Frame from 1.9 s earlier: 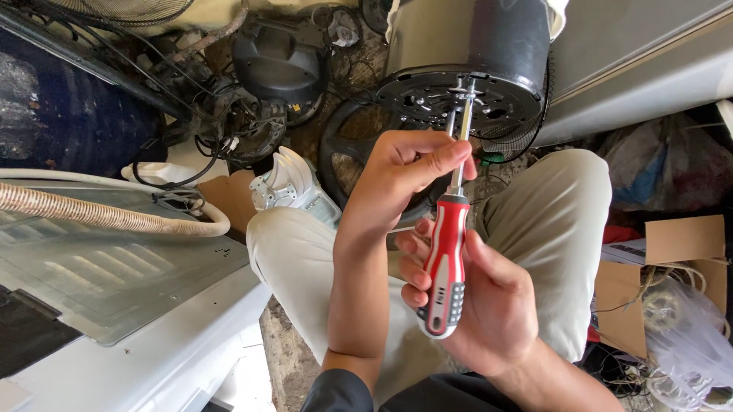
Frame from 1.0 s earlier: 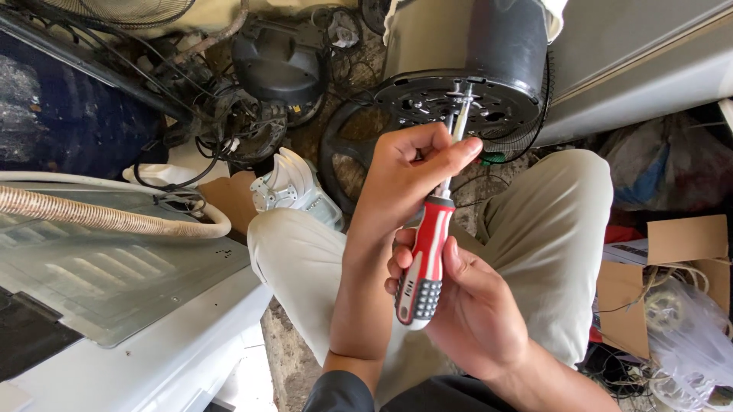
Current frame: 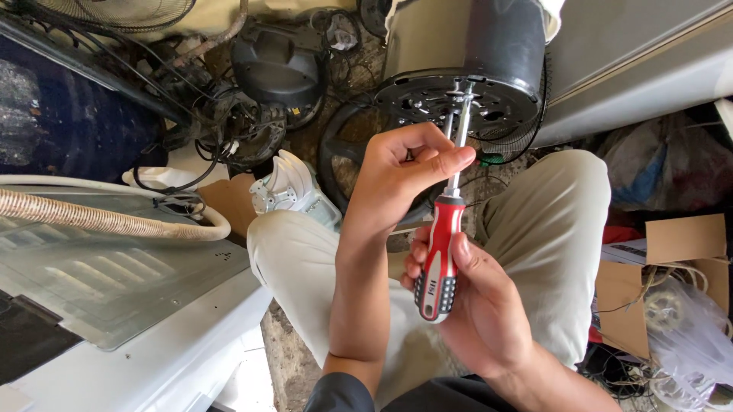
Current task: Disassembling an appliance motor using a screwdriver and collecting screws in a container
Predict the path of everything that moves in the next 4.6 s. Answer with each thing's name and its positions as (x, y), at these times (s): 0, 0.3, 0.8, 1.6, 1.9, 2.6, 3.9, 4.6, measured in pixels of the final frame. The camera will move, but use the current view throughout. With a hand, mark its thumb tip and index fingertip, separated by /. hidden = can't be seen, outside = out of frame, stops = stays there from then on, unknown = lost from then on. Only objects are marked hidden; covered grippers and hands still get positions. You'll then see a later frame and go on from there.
left hand: (469, 153)/(450, 173) (458, 150)/(461, 176) (465, 153)/(463, 180) (465, 159)/(437, 180) (472, 163)/(466, 177) (462, 166)/(459, 177) (459, 146)/(478, 173) (462, 144)/(471, 172)
right hand: (462, 239)/(416, 235) (460, 257)/(419, 228) (469, 239)/(423, 230) (451, 246)/(407, 244) (482, 230)/(430, 235) (452, 241)/(429, 229) (459, 242)/(427, 237) (465, 231)/(431, 231)

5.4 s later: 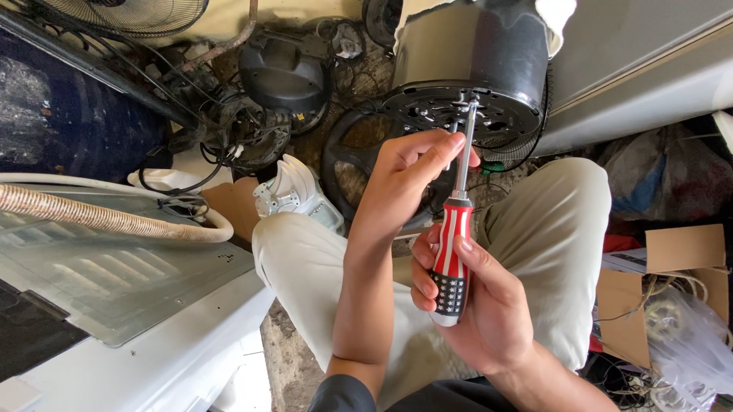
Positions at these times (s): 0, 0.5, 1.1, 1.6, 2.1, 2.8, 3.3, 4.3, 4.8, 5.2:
left hand: (457, 137)/(472, 164) (444, 119)/(464, 121) (459, 112)/(482, 115) (473, 104)/(480, 109) (461, 103)/(478, 109) (469, 105)/(483, 116) (468, 108)/(484, 120) (465, 104)/(482, 121) (470, 109)/(485, 119) (475, 119)/(487, 138)
right hand: (461, 241)/(434, 247) (467, 251)/(426, 242) (448, 261)/(419, 247) (431, 262)/(425, 258) (451, 265)/(430, 243) (431, 265)/(443, 244) (434, 269)/(419, 226) (487, 256)/(433, 236) (461, 259)/(431, 246) (447, 259)/(439, 246)

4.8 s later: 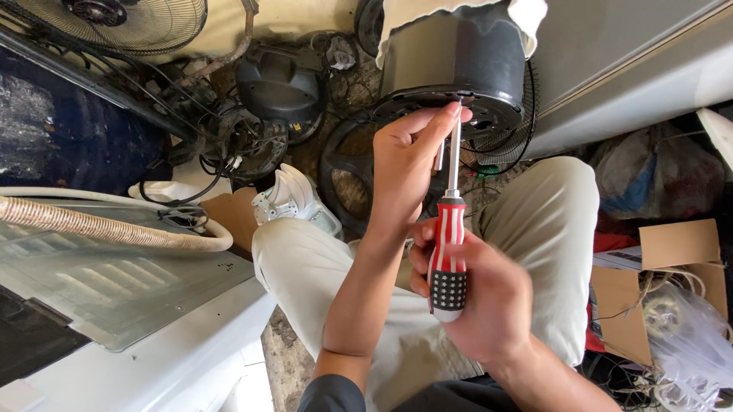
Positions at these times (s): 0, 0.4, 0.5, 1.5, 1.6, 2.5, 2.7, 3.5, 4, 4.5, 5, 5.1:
red and white flag-pattern screwdriver: (451, 217) (441, 215) (446, 217) (444, 219) (442, 219) (446, 219) (442, 221) (451, 225) (464, 225) (483, 228) (512, 210) (512, 208)
left hand: (454, 107)/(469, 117) (458, 116)/(472, 135) (455, 118)/(472, 139) (446, 120)/(469, 131) (446, 118)/(469, 129) (448, 117)/(474, 123) (445, 114)/(476, 117) (457, 108)/(475, 128) (462, 103)/(478, 122) (450, 105)/(472, 139) (457, 112)/(440, 128) (453, 113)/(440, 133)
right hand: (450, 248)/(422, 239) (437, 249)/(429, 238) (462, 243)/(425, 222) (471, 237)/(413, 227) (462, 233)/(417, 219) (463, 236)/(414, 230) (442, 247)/(426, 229) (457, 247)/(422, 229) (465, 248)/(434, 224) (483, 254)/(458, 231) (509, 235)/(489, 209) (507, 232)/(489, 207)

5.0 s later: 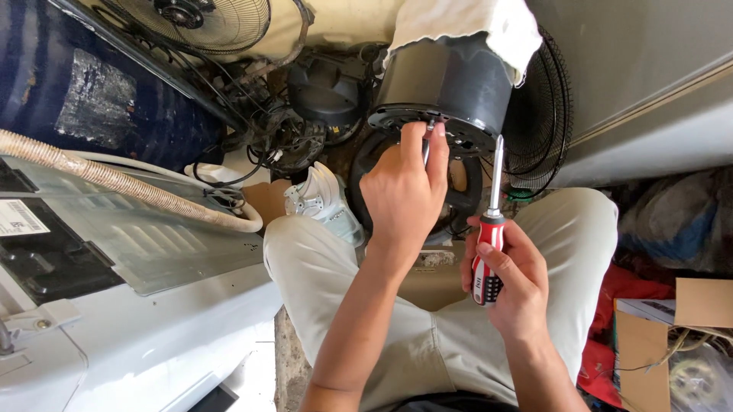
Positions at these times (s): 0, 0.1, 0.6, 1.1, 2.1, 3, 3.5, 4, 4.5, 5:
red and white flag-pattern screwdriver: (491, 227) (491, 225) (489, 220) (484, 221) (435, 222) (433, 222) (421, 221) (415, 219) (422, 221) (426, 226)
left hand: (436, 127)/(423, 140) (433, 127)/(423, 145) (437, 129)/(430, 141) (430, 128)/(440, 157) (423, 125)/(448, 137) (430, 142)/(447, 153) (424, 133)/(442, 143) (428, 119)/(452, 133) stops
right hand: (483, 249)/(471, 223) (482, 246)/(472, 221) (480, 243)/(469, 218) (477, 244)/(467, 221) (432, 247)/(421, 240) (439, 242)/(406, 228) (445, 238)/(396, 222) (403, 242)/(399, 228) (417, 241)/(421, 223) (429, 244)/(420, 229)

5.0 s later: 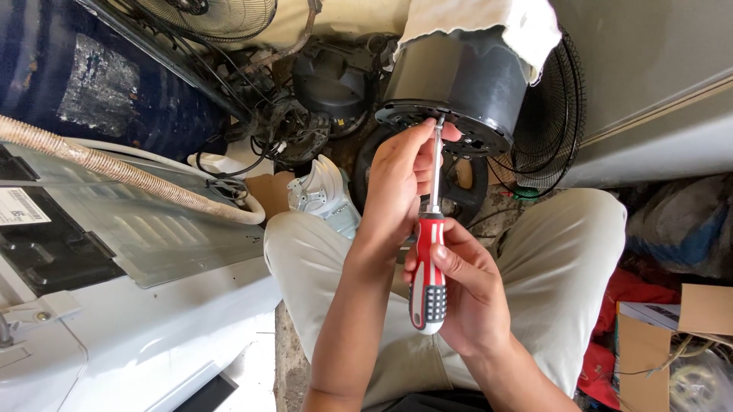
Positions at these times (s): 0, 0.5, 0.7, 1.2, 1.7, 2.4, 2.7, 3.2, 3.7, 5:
left hand: (432, 121)/(459, 135) (435, 125)/(458, 144) (436, 126)/(461, 144) (438, 126)/(462, 145) (441, 124)/(465, 144) (435, 124)/(466, 138) (442, 123)/(462, 143) (435, 125)/(462, 151) stops
right hand: (434, 250)/(424, 234) (435, 245)/(423, 237) (421, 253)/(423, 227) (430, 249)/(422, 213) (449, 231)/(418, 215) (438, 246)/(432, 220) (427, 246)/(433, 206) (451, 238)/(435, 216) (448, 244)/(428, 227) (435, 242)/(435, 218)

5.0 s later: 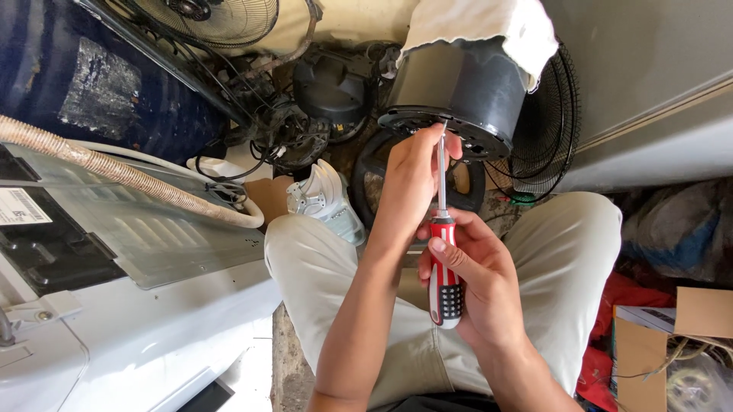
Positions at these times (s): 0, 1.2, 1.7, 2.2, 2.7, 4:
red and white flag-pattern screwdriver: (442, 231) (497, 223) (501, 220) (493, 206) (495, 206) (419, 206)
small silver screw: (446, 124) hidden hidden hidden hidden (340, 195)
left hand: (440, 127)/(459, 158) (447, 131)/(443, 149) (438, 126)/(457, 157) (451, 132)/(442, 145) (423, 146)/(436, 175) (346, 181)/(371, 198)
right hand: (436, 241)/(436, 218) (484, 231)/(478, 209) (488, 228)/(482, 208) (473, 211)/(473, 191) (477, 209)/(478, 192) (436, 216)/(443, 198)

